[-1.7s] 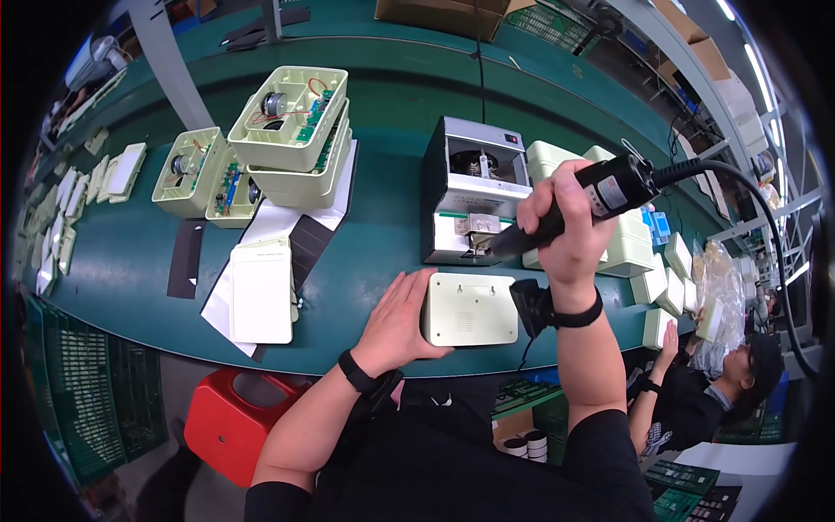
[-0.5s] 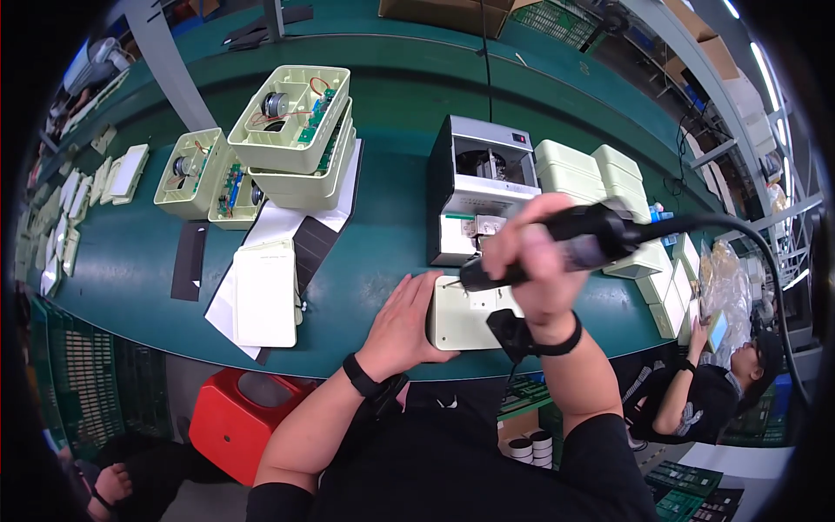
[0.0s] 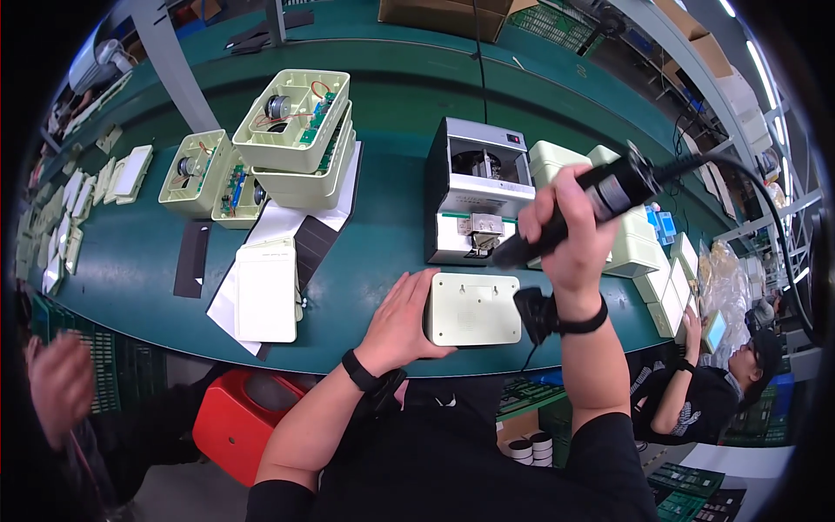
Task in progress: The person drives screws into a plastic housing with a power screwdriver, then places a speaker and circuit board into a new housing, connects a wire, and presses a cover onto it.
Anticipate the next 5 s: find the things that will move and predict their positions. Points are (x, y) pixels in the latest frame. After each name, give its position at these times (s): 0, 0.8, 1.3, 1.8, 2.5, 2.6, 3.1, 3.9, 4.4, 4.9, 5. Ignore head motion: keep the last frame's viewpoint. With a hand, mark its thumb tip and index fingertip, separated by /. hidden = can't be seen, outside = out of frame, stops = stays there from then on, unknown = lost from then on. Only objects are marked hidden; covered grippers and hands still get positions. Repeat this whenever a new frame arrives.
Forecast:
black power screwdriver: (581, 209) (574, 261) (532, 345) (506, 350) (596, 222) (623, 281) (621, 334) (635, 316) (640, 327) (654, 369) (651, 374)
closed pale green housing: (474, 309) (473, 310) (470, 302) (471, 295) (474, 312) (473, 308) (471, 311) (472, 310) (463, 309) (565, 308) (579, 284)
left hand: (450, 344)/(437, 268) (451, 345)/(440, 269) (453, 346)/(437, 269) (454, 345)/(437, 269) (448, 347)/(437, 271) (446, 343)/(434, 268) (443, 348)/(433, 272) (446, 345)/(431, 272) (433, 326)/(426, 276) (530, 321)/(547, 278) (547, 301)/(563, 256)
right hand: (561, 179)/(557, 176) (565, 238)/(556, 225) (464, 358)/(486, 315) (442, 361)/(459, 325) (579, 199)/(574, 194) (619, 263)/(608, 251) (612, 333)/(608, 307) (642, 304)/(626, 284) (649, 309)/(636, 299) (657, 353)/(654, 345) (652, 359)/(650, 352)

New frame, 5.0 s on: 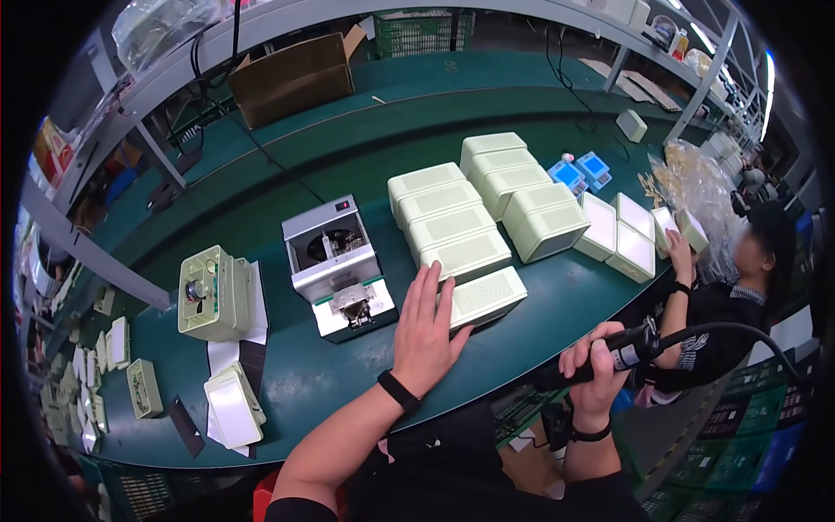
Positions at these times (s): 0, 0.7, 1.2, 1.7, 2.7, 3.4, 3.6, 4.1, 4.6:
black power screwdriver: (603, 358) (567, 354) (491, 271) (417, 247) (377, 259) stops
pale green cover with wire: (234, 408) (234, 408) (234, 408) (238, 418) (343, 406) (387, 403) (389, 406) stops
open housing with circuit board: (232, 313) (232, 313) (232, 313) (232, 313) (232, 313) (232, 313) (232, 313) (232, 313) (219, 301)
left hand: (464, 328)/(451, 282) (399, 372)/(363, 332) (272, 421)/(216, 416) (272, 439)/(215, 425) (304, 395)/(356, 387) (263, 324)/(219, 307) (258, 304)/(204, 289) (207, 314)/(172, 309) (251, 314)/(207, 296)
right hand: (597, 342)/(595, 332) (574, 326)/(570, 321) (477, 241)/(480, 250) (408, 251)/(419, 211) (357, 393)/(353, 376) (418, 367)/(413, 380) (422, 376)/(418, 387) stops

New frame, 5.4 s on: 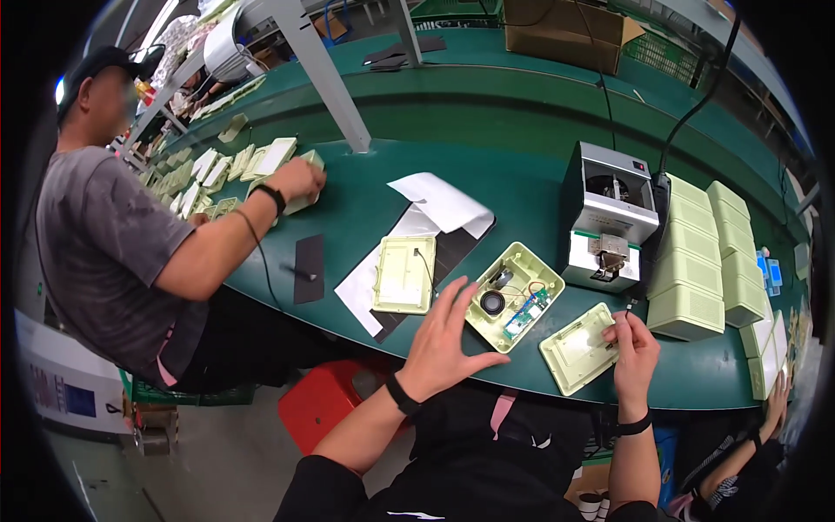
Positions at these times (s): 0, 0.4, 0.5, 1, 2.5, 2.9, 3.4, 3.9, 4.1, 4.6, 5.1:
pale green cover with wire: (404, 274) (404, 274) (404, 274) (402, 257) (459, 225) stops
small black foam strip: hidden hidden hidden hidden (381, 337) (381, 337) (381, 337) (381, 337) (383, 338) (376, 334) (432, 360)
left hand: (501, 351)/(475, 288) (366, 322)/(343, 298) (360, 325)/(337, 301) (382, 330)/(364, 304) (317, 246)/(294, 238) (366, 322)/(360, 304) stops
right hand: (622, 320)/(614, 318) (591, 363)/(609, 329) (539, 380)/(550, 340) (403, 294)/(390, 264) (451, 342)/(436, 300) (394, 338)/(396, 328) (399, 337)/(400, 331) (402, 340)/(402, 335) (399, 332)/(402, 327) (392, 334)/(392, 326) (388, 328)/(389, 321)

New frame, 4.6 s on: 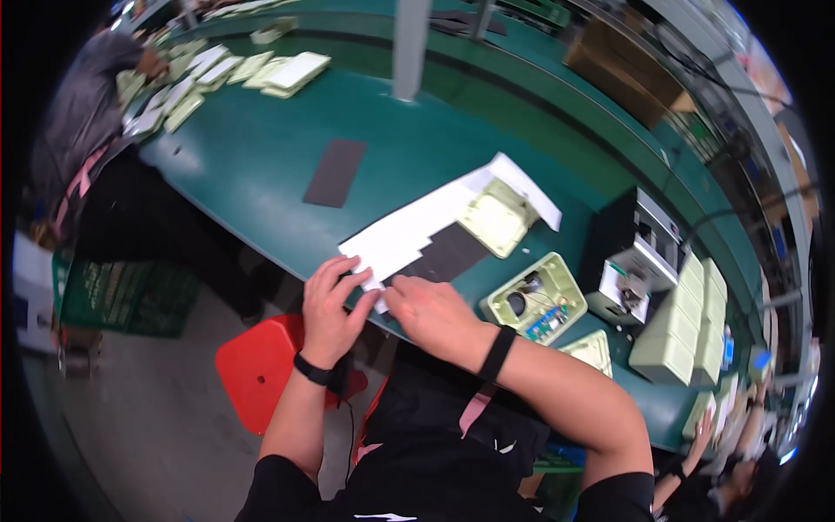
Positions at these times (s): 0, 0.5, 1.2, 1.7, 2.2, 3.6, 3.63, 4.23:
open housing with circuit board: (535, 303) (535, 303) (535, 303) (535, 303) (532, 320) stops
small black foam strip: (386, 308) (453, 352) (549, 410) (592, 397) (576, 306) (551, 307) (550, 307) (551, 316)
left hand: (370, 294)/(367, 275) (365, 291)/(364, 272) (480, 394)/(492, 374) (513, 340)/(511, 286) (518, 326)/(535, 300) (524, 309)/(525, 302) (524, 310)/(525, 302) (522, 317)/(523, 308)
right hand: (396, 310)/(397, 301) (395, 302)/(396, 294) (533, 416)/(536, 410) (583, 402)/(584, 394) (539, 332)/(568, 302) (545, 311)/(545, 294) (544, 312)/(545, 294) (548, 327)/(555, 314)

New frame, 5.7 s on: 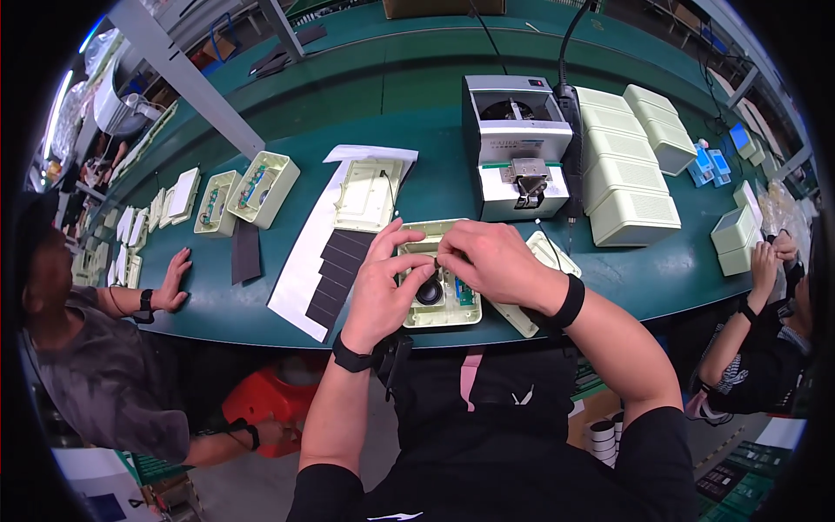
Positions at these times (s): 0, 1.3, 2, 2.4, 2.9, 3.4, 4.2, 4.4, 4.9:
pale green cover with wire: (539, 277) (539, 277) (539, 277) (539, 277) (539, 277) (531, 300) (479, 390) (469, 389) (431, 375)
small round speaker: hidden (427, 263) (431, 294) stops
left hand: (428, 272)/(431, 265) (433, 280)/(430, 270) (432, 292)/(433, 284) (435, 291)/(437, 284) (508, 383)/(510, 359) (494, 373)/(482, 355) (439, 393)/(484, 372) (428, 390)/(501, 380) (399, 381)/(491, 369)
right hand: (445, 261)/(449, 255) (452, 271)/(450, 263) (457, 293)/(460, 285) (457, 288)/(462, 281) (548, 240)/(552, 231) (553, 288)/(547, 287) (505, 315)/(488, 309) (485, 318)/(479, 305) (472, 306)/(464, 304)

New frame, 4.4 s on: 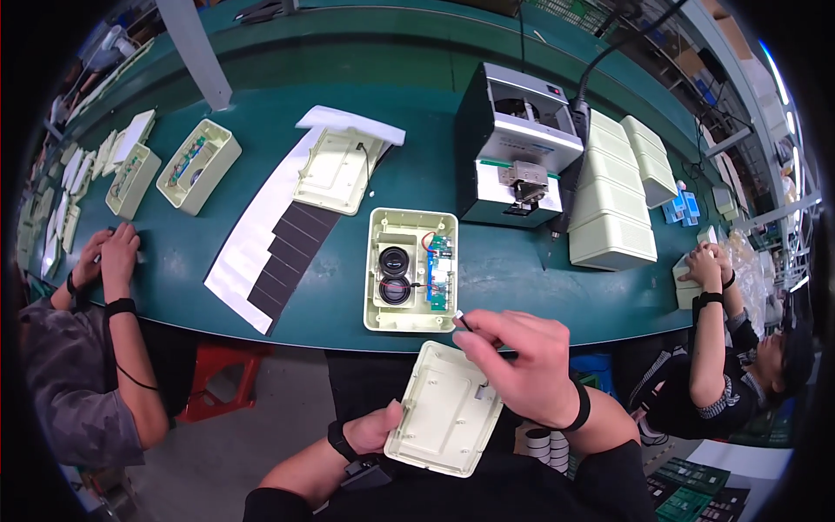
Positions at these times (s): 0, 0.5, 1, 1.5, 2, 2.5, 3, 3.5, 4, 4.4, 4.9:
pale green cover with wire: (445, 408) (404, 392) (401, 389) (411, 372) (413, 369) (406, 368) (410, 368) (412, 367) (417, 377) (433, 383) (429, 383)
left hand: (389, 402)/(457, 389) (361, 393)/(451, 379) (360, 398)/(443, 377) (397, 407)/(445, 357) (419, 421)/(460, 349) (414, 417)/(458, 346) (412, 425)/(464, 349) (417, 428)/(468, 347) (427, 438)/(441, 341) (433, 431)/(439, 346) (433, 425)/(442, 345)
right hand: (466, 330)/(460, 315) (453, 315)/(441, 311) (456, 319)/(451, 314) (450, 296)/(449, 289) (461, 298)/(462, 297) (464, 296)/(467, 296) (467, 297)/(473, 300) (460, 295)/(465, 295) (428, 256)/(426, 244) (406, 281)/(415, 261) (403, 280)/(409, 261)

